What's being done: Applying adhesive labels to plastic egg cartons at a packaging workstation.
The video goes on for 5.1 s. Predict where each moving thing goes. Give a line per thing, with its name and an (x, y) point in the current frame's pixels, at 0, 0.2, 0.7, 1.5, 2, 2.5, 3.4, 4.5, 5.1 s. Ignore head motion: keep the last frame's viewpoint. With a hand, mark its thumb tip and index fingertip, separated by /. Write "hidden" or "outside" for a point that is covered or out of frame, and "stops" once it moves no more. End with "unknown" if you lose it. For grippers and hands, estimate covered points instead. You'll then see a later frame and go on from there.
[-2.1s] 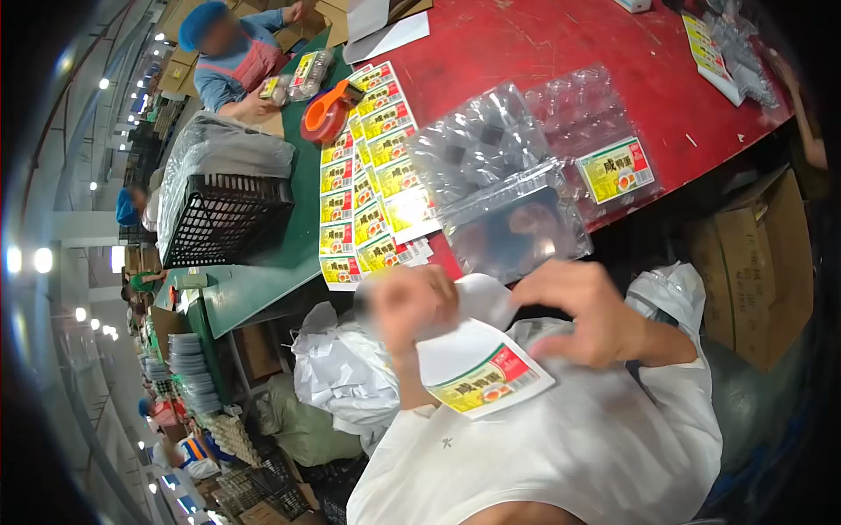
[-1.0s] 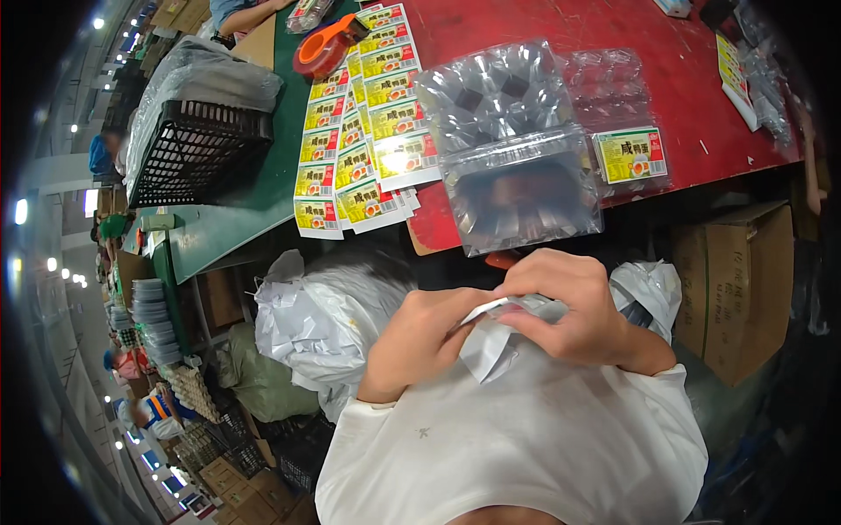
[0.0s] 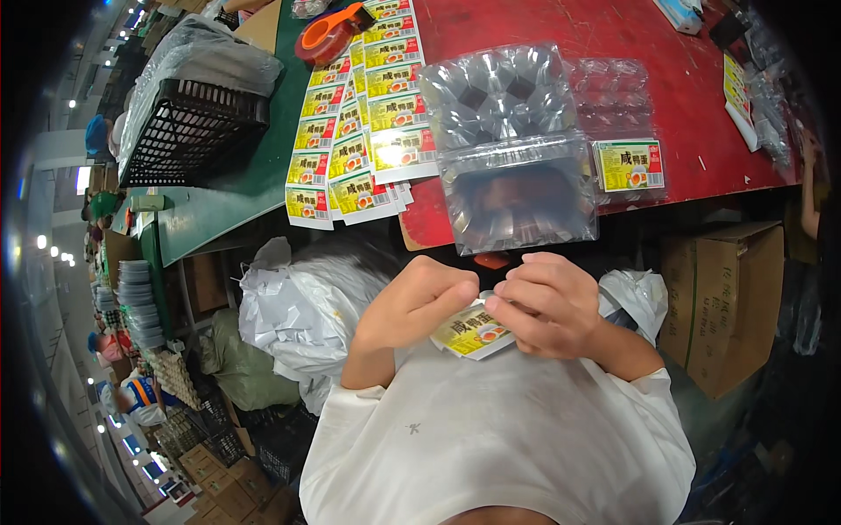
yellow product label: (473, 329) (463, 324) (473, 307) (461, 336) (471, 337) (554, 285) (528, 205) (525, 204) (521, 196)
white label backing paper: (484, 349) (477, 349) (481, 326) (468, 360) (468, 296) (433, 310) (438, 317) (456, 309) (335, 314)
left hand: (475, 292)/(455, 305) (475, 288)/(452, 305) (472, 269)/(455, 280) (467, 287)/(444, 305) (465, 260)/(437, 289) (430, 279)/(424, 269) (482, 240)/(459, 246) (477, 246)/(470, 187) (276, 296)/(273, 287)
right hand: (502, 305)/(494, 304) (503, 301)/(486, 297) (506, 289)/(492, 278) (492, 303)/(484, 287) (507, 349)/(495, 358) (637, 229)/(646, 231) (581, 170)/(586, 162) (579, 177)/(609, 163) (528, 231)/(509, 152)

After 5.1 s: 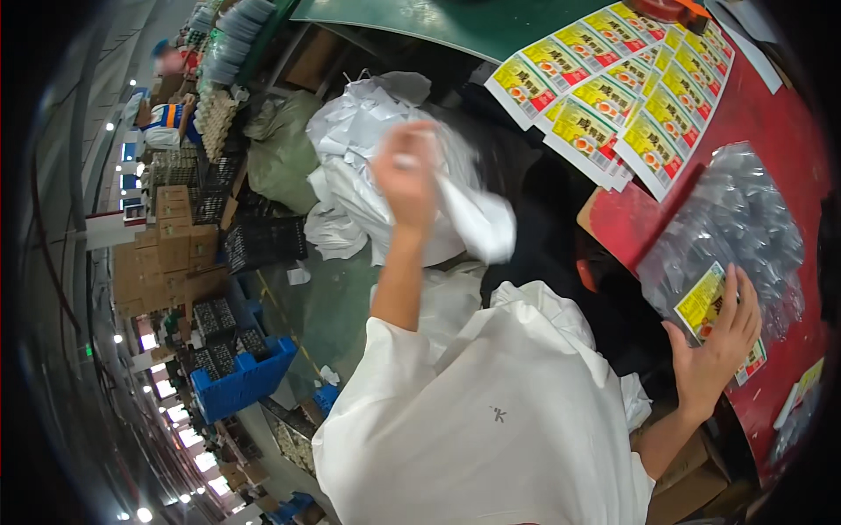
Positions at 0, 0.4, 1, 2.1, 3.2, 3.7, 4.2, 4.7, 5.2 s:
yellow product label: (704, 301) (704, 300) (703, 308) (753, 448) (748, 348) stops
white label backing paper: (470, 213) (415, 222) hidden hidden hidden hidden hidden hidden hidden
clear plastic egg carton: (723, 249) (721, 240) (722, 247) (797, 362) (769, 319) stops
strip of yellow labels: (677, 112) (677, 112) (677, 112) (677, 112) (677, 112) (677, 112) (677, 112) (674, 99) (574, 235)
left hand: (425, 141)/(429, 129) (391, 225)/(388, 223) (407, 218)/(401, 202) (377, 183)/(375, 177) (481, 298)/(471, 289) (487, 203)/(494, 188) (565, 98)/(567, 54) (589, 131)/(614, 139) (416, 269)/(439, 281)

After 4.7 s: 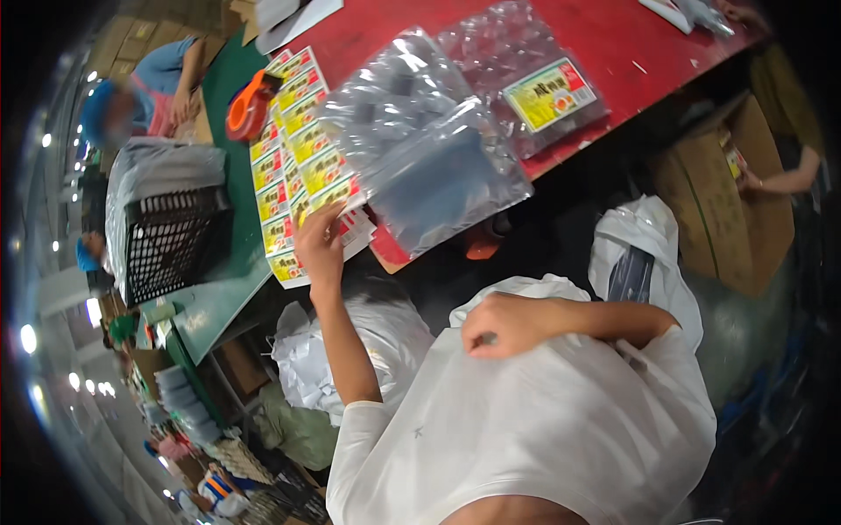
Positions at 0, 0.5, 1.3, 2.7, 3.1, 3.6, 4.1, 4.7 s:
strip of yellow labels: (315, 144) (403, 275) (416, 288) (462, 277) (458, 276) stops
left hand: (331, 227)/(340, 210) (384, 400)/(402, 389) (390, 316)/(393, 310) (473, 306)/(470, 299) (481, 307)/(478, 300) stops
right hand: (476, 358)/(475, 352) (412, 305)/(422, 300) (430, 294)/(427, 294) (486, 302)/(482, 293) stops

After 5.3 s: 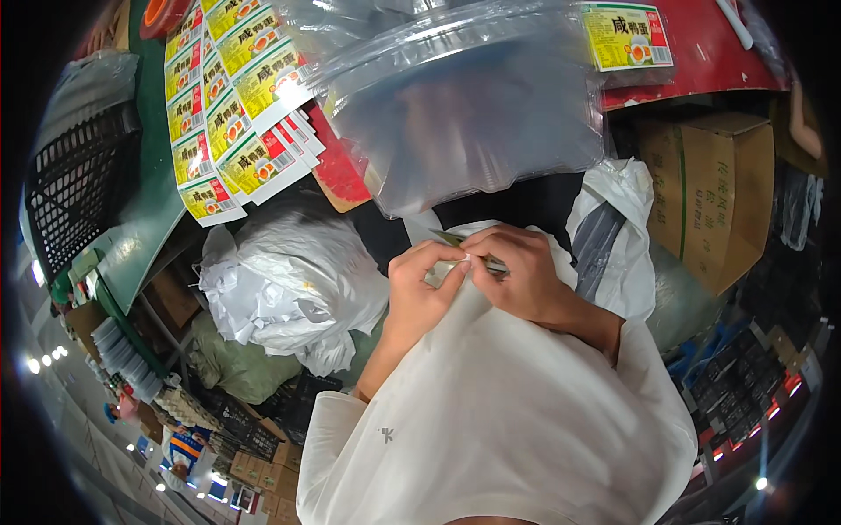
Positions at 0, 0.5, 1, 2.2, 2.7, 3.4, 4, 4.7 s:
strip of yellow labels: (440, 236) (442, 247) (433, 263) (378, 307) (380, 286) (387, 287) (392, 290) (382, 322)
yellow product label: hidden (497, 220) (469, 280) (530, 109) (508, 110) (491, 116) (473, 111) (437, 110)
clear plastic egg carton: (453, 59) (453, 59) (453, 59) (453, 59) (453, 59) (453, 59) (453, 59) (416, 24)
left hand: (462, 266)/(458, 257) (438, 252)/(406, 272) (449, 267)/(435, 267) (378, 201)/(364, 175) (398, 191)/(382, 164) (419, 189)/(381, 171) (422, 183)/(379, 113) (350, 222)/(333, 186)
right hand: (471, 259)/(471, 255) (531, 206)/(523, 210) (491, 256)/(490, 248) (589, 93)/(599, 85) (564, 94)/(579, 81) (560, 99)/(574, 83) (557, 47)/(638, 74) (448, 175)/(351, 91)

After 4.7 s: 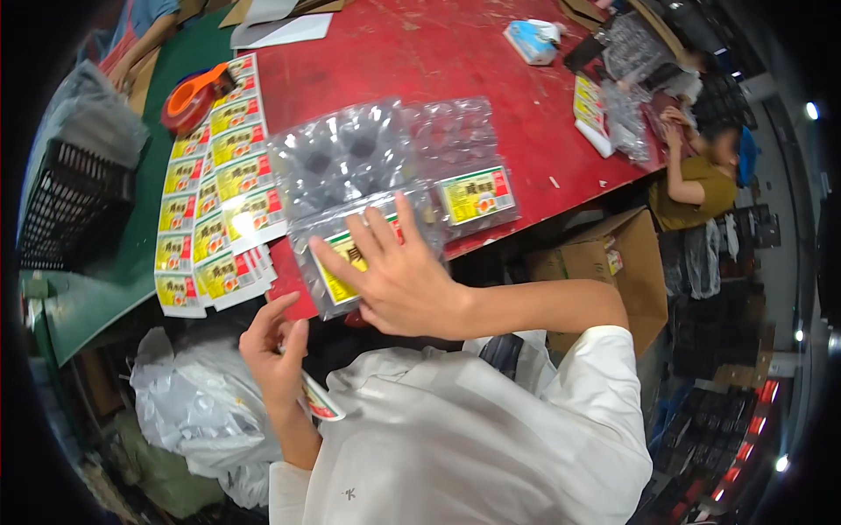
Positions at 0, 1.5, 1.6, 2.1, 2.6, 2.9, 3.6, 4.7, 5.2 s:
strip of yellow labels: (315, 394) (386, 411) (388, 412) (383, 420) (375, 438) (360, 408) (318, 372) (391, 330) (367, 336)
yellow product label: (357, 256) (518, 237) (514, 238) (530, 292) (508, 241) (499, 222) (484, 192) stops
clear plastic egg carton: (352, 203) (443, 189) (444, 190) (461, 213) (474, 211) (600, 169) (470, 160) stops
clear plastic egg carton: hidden hidden hidden hidden (397, 215) (337, 209) (354, 205) stops
yellow product label: hidden hidden hidden hidden hidden hidden (320, 374) (379, 340) (379, 346)
left hand: (299, 322)/(292, 296) (436, 325)/(460, 308) (432, 323)/(456, 305) (419, 341)/(430, 312) (405, 363)/(427, 332) (360, 321)/(359, 314) (287, 278)/(278, 263) (382, 351)/(377, 337) (385, 355)/(370, 357)
right hand: (362, 298)/(316, 239) (456, 276)/(520, 186) (455, 275)/(525, 185) (470, 311)/(540, 248) (468, 317)/(554, 334) (580, 293)/(633, 252) (453, 275)/(441, 243) (392, 354)/(387, 307) (388, 343)/(386, 337)

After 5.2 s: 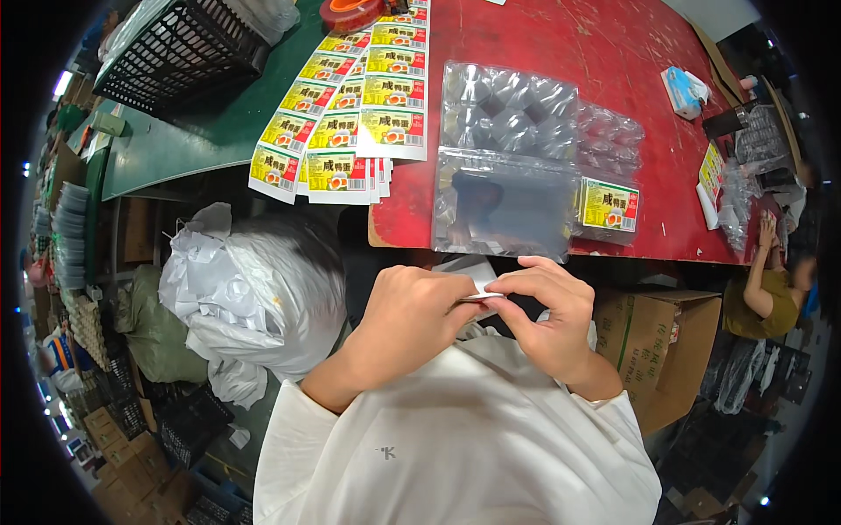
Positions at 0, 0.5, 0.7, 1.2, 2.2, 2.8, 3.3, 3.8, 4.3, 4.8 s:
strip of yellow labels: (473, 282) (470, 291) (468, 292) (458, 320) (412, 308) (420, 307) (409, 308) (389, 294) (403, 320) (456, 335)
clear plastic egg carton: (507, 160) (507, 160) (507, 160) (507, 160) (507, 160) (507, 160) (507, 160) (545, 155) (607, 174) (618, 172)
yellow product label: (481, 297) (454, 341) (447, 344) (438, 384) (511, 216) (509, 211) (509, 208) (579, 222) (605, 208) (622, 207)
left hand: (481, 308)/(465, 304) (476, 313)/(444, 304) (477, 315)/(450, 329) (474, 286)/(445, 316) (462, 240)/(432, 249) (465, 249)/(470, 185) (441, 249)/(444, 205) (390, 248)/(391, 230) (427, 324)/(449, 285) (447, 343)/(484, 296)
right hand: (492, 298)/(494, 289) (488, 306)/(486, 297) (487, 325)/(482, 317) (496, 422)/(488, 435) (568, 195)/(571, 192) (554, 201)/(570, 190) (521, 230)/(532, 177) (528, 234)/(557, 169) (610, 236)/(609, 182) (548, 327)/(562, 277)

